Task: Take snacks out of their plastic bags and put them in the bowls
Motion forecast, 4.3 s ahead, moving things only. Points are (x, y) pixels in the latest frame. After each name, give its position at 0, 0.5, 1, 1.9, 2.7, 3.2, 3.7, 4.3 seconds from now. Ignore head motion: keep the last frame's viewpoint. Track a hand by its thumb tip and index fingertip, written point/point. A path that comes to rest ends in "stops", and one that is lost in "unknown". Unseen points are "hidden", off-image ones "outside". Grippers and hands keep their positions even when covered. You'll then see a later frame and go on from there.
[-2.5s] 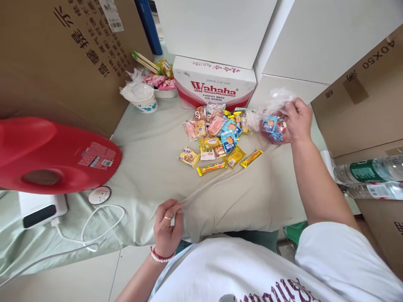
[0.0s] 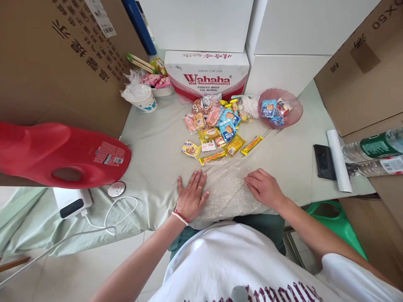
blue cracker packet: (230, 118) (229, 121) (231, 128) (270, 157) (232, 180) (224, 183) (226, 190) (226, 190)
left hand: (209, 191)/(207, 175) (210, 194)/(207, 177) (210, 193)/(208, 178) (212, 194)/(208, 176) (209, 192)/(208, 177) (211, 193)/(209, 177) (199, 192)/(202, 178) (199, 216)/(206, 200)
right hand: (251, 178)/(245, 177) (227, 134)/(236, 128) (235, 130)/(239, 128) (275, 162)/(277, 160) (240, 186)/(238, 184) (221, 192)/(218, 182) (235, 205)/(233, 193) (246, 193)/(243, 194)

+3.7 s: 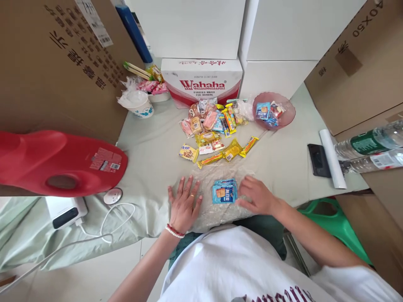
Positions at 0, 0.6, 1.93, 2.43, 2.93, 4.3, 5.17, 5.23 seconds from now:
clear plastic wrap sheet: (220, 195) (221, 194) (218, 187) (230, 185) (228, 186) hidden (276, 114) (276, 114)
blue cracker packet: (224, 191) (224, 191) (221, 186) (221, 183) (222, 185) hidden (276, 114) (276, 114)
clear plastic wrap sheet: (244, 109) (244, 109) (244, 109) (244, 109) (244, 109) (244, 109) (252, 116) (247, 133)
left hand: (198, 195)/(200, 180) (199, 219)/(204, 203) (194, 193)/(200, 190) (222, 194)/(227, 193) (226, 196)/(233, 189) (192, 208)/(199, 203) (190, 199)/(192, 196) (193, 189)/(201, 189)
right hand: (233, 206)/(231, 194) (244, 193)/(241, 195) (228, 199)/(215, 196) (227, 201)/(218, 201) (246, 186)/(246, 187) unknown

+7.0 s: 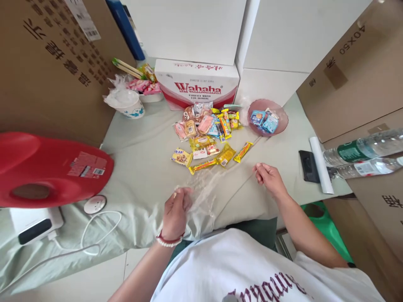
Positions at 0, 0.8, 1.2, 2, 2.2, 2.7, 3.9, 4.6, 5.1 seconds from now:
clear plastic wrap sheet: (203, 195) (202, 203) (200, 217) (219, 215) (217, 210) (212, 221) (212, 221) (212, 221) (214, 202)
yellow cake packet: (225, 154) (225, 154) (225, 154) (225, 154) (225, 154) (227, 156) (207, 198) (213, 198) (213, 198)
left hand: (183, 188)/(192, 194) (181, 192)/(187, 179) (173, 210)/(163, 203) (204, 196)/(199, 179) (203, 196)/(194, 178) (205, 197)/(195, 178) (195, 194)/(196, 178) (182, 226)/(196, 204) (183, 191)/(174, 187)
right hand: (256, 164)/(252, 173) (218, 190)/(219, 185) (225, 186)/(232, 185) (232, 201)/(227, 188) (232, 209)/(225, 196) (240, 157)/(228, 149) (216, 204)/(207, 193) (236, 215)/(229, 212) (228, 174)/(225, 166)

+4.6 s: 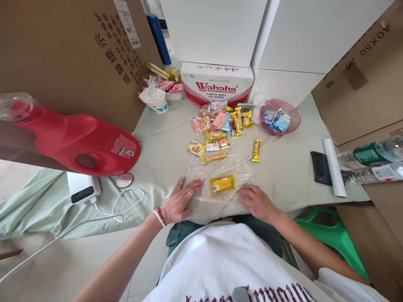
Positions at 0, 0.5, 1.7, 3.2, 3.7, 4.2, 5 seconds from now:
clear plastic wrap sheet: (220, 189) (223, 180) (211, 182) (268, 135) (271, 108) stops
yellow cake packet: (222, 184) (222, 184) (217, 184) (268, 135) (271, 108) stops
clear plastic wrap sheet: (260, 96) (260, 96) (260, 96) (260, 96) (260, 96) (279, 94) (228, 176)
left hand: (192, 206)/(205, 189) (195, 176)/(188, 172) (202, 182)/(202, 182) (185, 194)/(188, 187) (186, 193)/(190, 186) (185, 194)/(186, 190) (223, 172)/(224, 171)
right hand: (242, 203)/(236, 200) (236, 166)/(235, 158) (224, 189)/(213, 187) (272, 136)/(275, 129) (291, 90)/(288, 95) (278, 101)/(274, 104) (237, 170)/(238, 172)

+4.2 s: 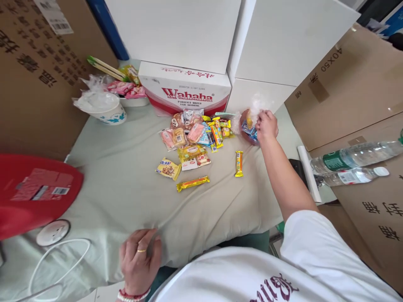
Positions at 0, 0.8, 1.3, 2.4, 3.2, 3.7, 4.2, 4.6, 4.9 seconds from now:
clear plastic wrap sheet: (259, 107) (210, 207) (210, 200) (206, 211) (211, 221) (221, 208) (207, 218) (218, 213) (217, 213)
left hand: (156, 237)/(158, 232) (205, 202)/(206, 197) (186, 205)/(179, 201) (208, 207)/(205, 205) (193, 209)/(191, 206) (173, 198)/(169, 194) (158, 237)/(163, 232) (188, 206)/(194, 204) (185, 213)/(188, 207)
right hand: (258, 114)/(254, 116) (222, 197)/(222, 196) (243, 198)/(241, 197) (211, 199)/(213, 202) (232, 193)/(237, 196) (261, 182)/(257, 178) (246, 219)/(241, 226) (214, 225)/(207, 218) (215, 251)/(213, 250)

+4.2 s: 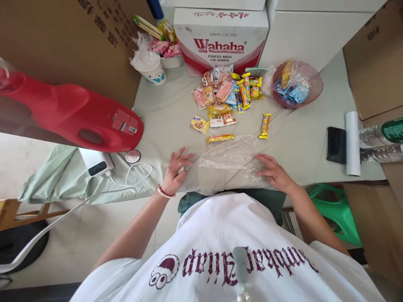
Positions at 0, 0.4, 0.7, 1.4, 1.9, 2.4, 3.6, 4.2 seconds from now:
clear plastic wrap sheet: (228, 158) (239, 157) (238, 161) (224, 168) (228, 169) (229, 168) (229, 168) (226, 163)
yellow cake packet: (219, 110) (219, 110) (219, 110) (219, 110) (219, 110) (215, 110) (228, 163) (229, 163)
left hand: (191, 168)/(195, 166) (213, 152)/(218, 152) (211, 160)/(213, 157) (190, 173)/(198, 155) (221, 160)/(222, 146) (220, 161)/(220, 147) (208, 163)/(216, 149) (205, 164)/(205, 166)
right hand: (263, 173)/(257, 177) (233, 171)/(228, 165) (232, 191)/(231, 192) (226, 163)/(227, 148) (237, 162)/(234, 151) (223, 110)/(218, 105) (237, 174)/(230, 164) (247, 162)/(243, 162)

